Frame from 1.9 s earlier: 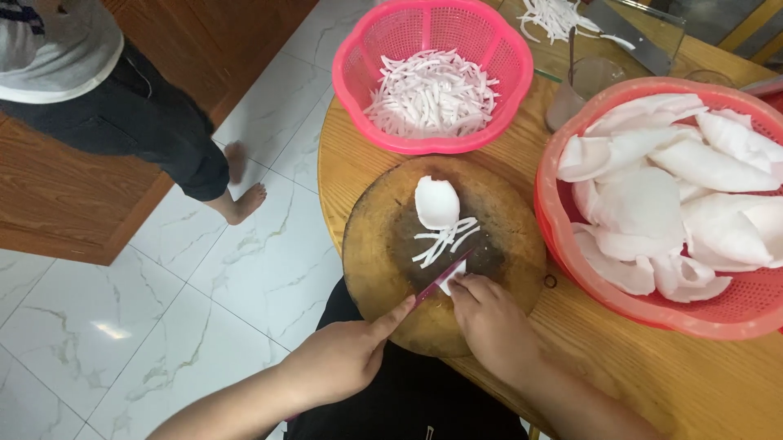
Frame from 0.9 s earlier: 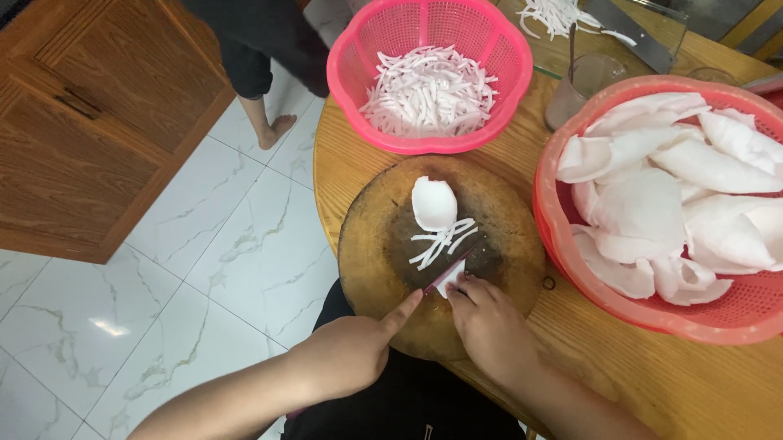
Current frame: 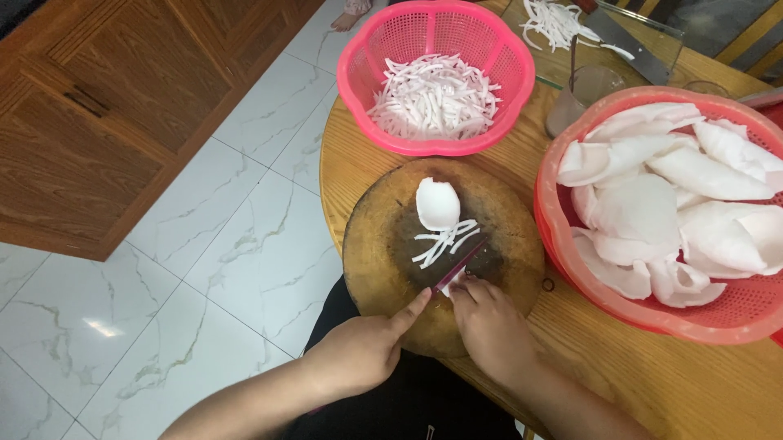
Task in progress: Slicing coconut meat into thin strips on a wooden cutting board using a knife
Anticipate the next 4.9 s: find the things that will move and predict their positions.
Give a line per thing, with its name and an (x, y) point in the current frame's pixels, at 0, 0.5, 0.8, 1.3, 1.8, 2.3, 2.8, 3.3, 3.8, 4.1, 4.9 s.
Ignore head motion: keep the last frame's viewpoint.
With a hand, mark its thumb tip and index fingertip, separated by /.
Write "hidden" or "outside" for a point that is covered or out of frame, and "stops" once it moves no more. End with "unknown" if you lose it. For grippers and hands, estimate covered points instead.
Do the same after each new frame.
left hand: (393, 344)/(428, 289) (396, 348)/(426, 291) (405, 336)/(436, 275) (405, 326)/(436, 271) (399, 350)/(429, 292) (412, 331)/(444, 271) (407, 323)/(431, 271) (399, 351)/(430, 293) (415, 327)/(443, 271) (432, 308)/(452, 258) (426, 293)/(438, 243)
right hand: (455, 305)/(452, 287) (455, 305)/(452, 286) (459, 306)/(452, 285) (456, 303)/(454, 291) (455, 306)/(454, 289) (459, 304)/(453, 289) (454, 302)/(454, 295) (453, 301)/(456, 297) (458, 303)/(465, 309) (455, 300)/(458, 300) (463, 248)/(451, 234)

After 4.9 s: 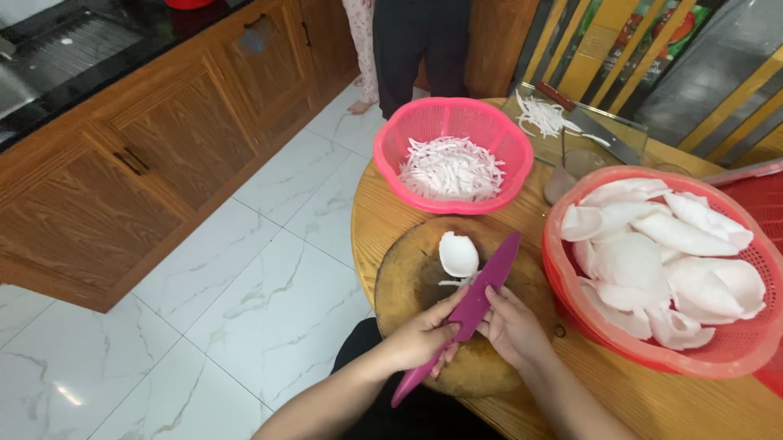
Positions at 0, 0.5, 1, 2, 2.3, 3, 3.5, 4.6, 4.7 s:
purple kitchen knife: (472, 307) (439, 284) (427, 278) (429, 279) (429, 280) (411, 275) stops
bunch of thin coconut strips: (458, 282) (491, 287) (466, 292) (457, 299) (486, 286) (462, 177) hidden hidden hidden
left hand: (458, 326)/(467, 283) (431, 309)/(425, 263) (422, 307)/(408, 263) (423, 308)/(414, 262) (423, 307)/(412, 263) (410, 300)/(393, 261) stops
right hand: (487, 289)/(474, 278) (490, 291)/(483, 289) (471, 284)/(457, 269) (471, 306)/(458, 293) (486, 300)/(478, 291) (448, 172)/(470, 153) (500, 332)/(484, 323) (441, 303)/(445, 288) (446, 302)/(447, 291)

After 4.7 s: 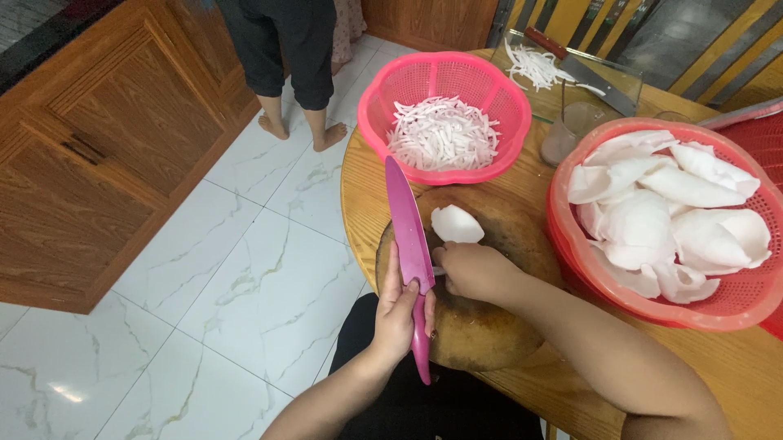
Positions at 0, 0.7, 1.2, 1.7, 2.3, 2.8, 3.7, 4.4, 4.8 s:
purple kitchen knife: (415, 254) (416, 254) (419, 256) (448, 279) (463, 293) (469, 281) (502, 255) (488, 271) (487, 269)
curved oval coconut piece: (456, 225) (456, 225) (461, 240) (494, 288) (500, 288) (492, 285) (504, 281) (500, 282) (497, 282)
few thin coconut strips: (439, 269) (468, 147) hidden hidden hidden hidden hidden hidden hidden
left hand: (415, 285)/(392, 243) (417, 283)/(393, 243) (420, 285)/(395, 242) (433, 309)/(446, 258) (417, 351)/(451, 306) (419, 337)/(459, 290) (461, 307)/(484, 260) (437, 331)/(479, 275) (431, 331)/(476, 275)
right hand: (449, 278)/(449, 266) (457, 160)/(474, 150) (477, 243)/(476, 230) (497, 291)/(504, 272) (515, 294)/(507, 279) (508, 291)/(498, 274) (514, 280)/(504, 264) (514, 288)/(504, 271) (512, 286)/(501, 269)

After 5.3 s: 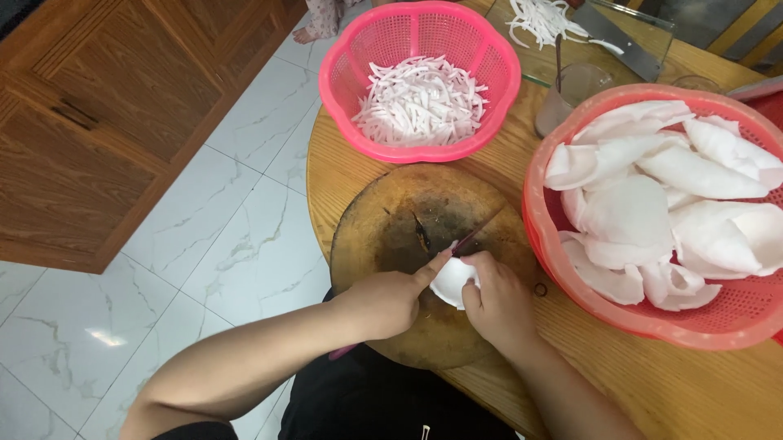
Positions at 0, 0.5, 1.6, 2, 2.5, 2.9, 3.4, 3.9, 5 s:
purple kitchen knife: (456, 247) (442, 261) (439, 265) (451, 255) (460, 248) (444, 260) (442, 270) (456, 257) (448, 266)
left hand: (413, 300)/(441, 254) (381, 328)/(432, 267) (367, 332)/(430, 270) (393, 316)/(433, 258) (412, 306)/(443, 254) (404, 311)/(432, 259) (370, 336)/(432, 272) (398, 321)/(438, 262) (387, 328)/(441, 268)

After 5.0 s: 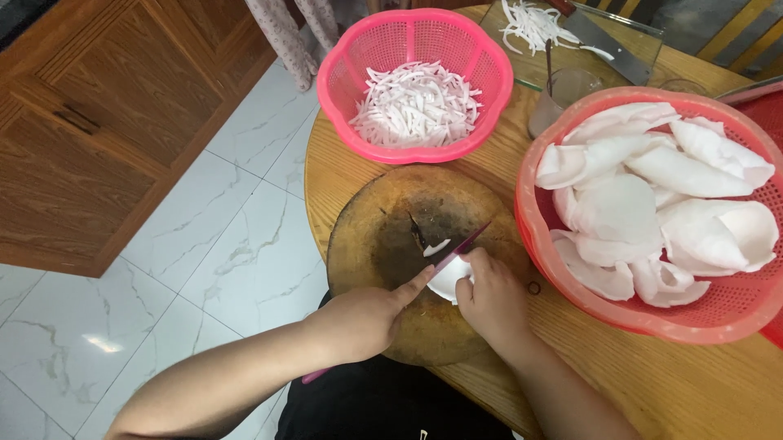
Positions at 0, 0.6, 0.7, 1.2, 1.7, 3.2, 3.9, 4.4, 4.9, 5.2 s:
purple kitchen knife: (442, 263) (438, 268) (443, 263) (461, 246) (439, 268) (432, 278) (456, 252) (434, 267) (439, 274) (440, 275)
left hand: (382, 323)/(435, 265) (367, 334)/(426, 273) (377, 327)/(434, 267) (412, 299)/(446, 245) (391, 339)/(423, 277) (378, 343)/(421, 284) (410, 311)/(440, 258) (405, 305)/(431, 256) (392, 334)/(432, 275) (385, 344)/(431, 278)

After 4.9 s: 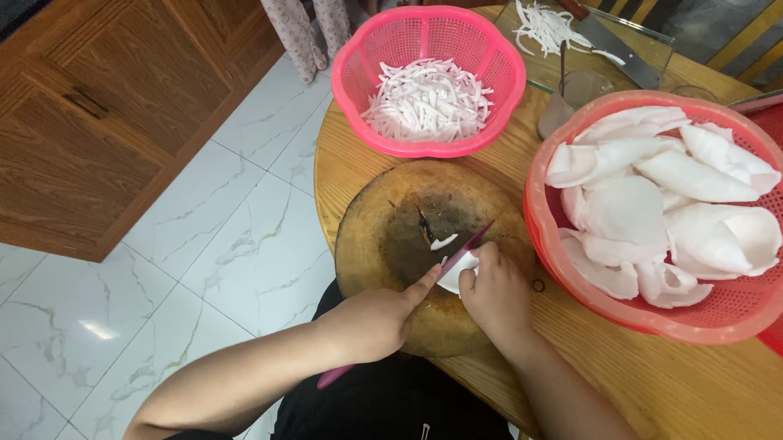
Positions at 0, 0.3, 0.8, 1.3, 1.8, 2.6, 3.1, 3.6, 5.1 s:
purple kitchen knife: (448, 264) (448, 265) (462, 249) (468, 245) (461, 257) (446, 275) (450, 267) (449, 264) (424, 258)
left hand: (399, 320)/(440, 265) (392, 330)/(439, 268) (411, 313)/(443, 257) (418, 302)/(453, 247) (422, 310)/(450, 257) (390, 350)/(437, 279) (379, 344)/(442, 270) (378, 329)/(442, 265) (399, 297)/(419, 245)
right hand: (475, 273)/(477, 258) (474, 273)/(476, 261) (470, 273)/(477, 260) (470, 272)/(480, 261) (465, 268)/(477, 262) (466, 268)/(475, 265) (469, 269)/(476, 266) (468, 269)/(476, 263) (451, 280)/(477, 257)

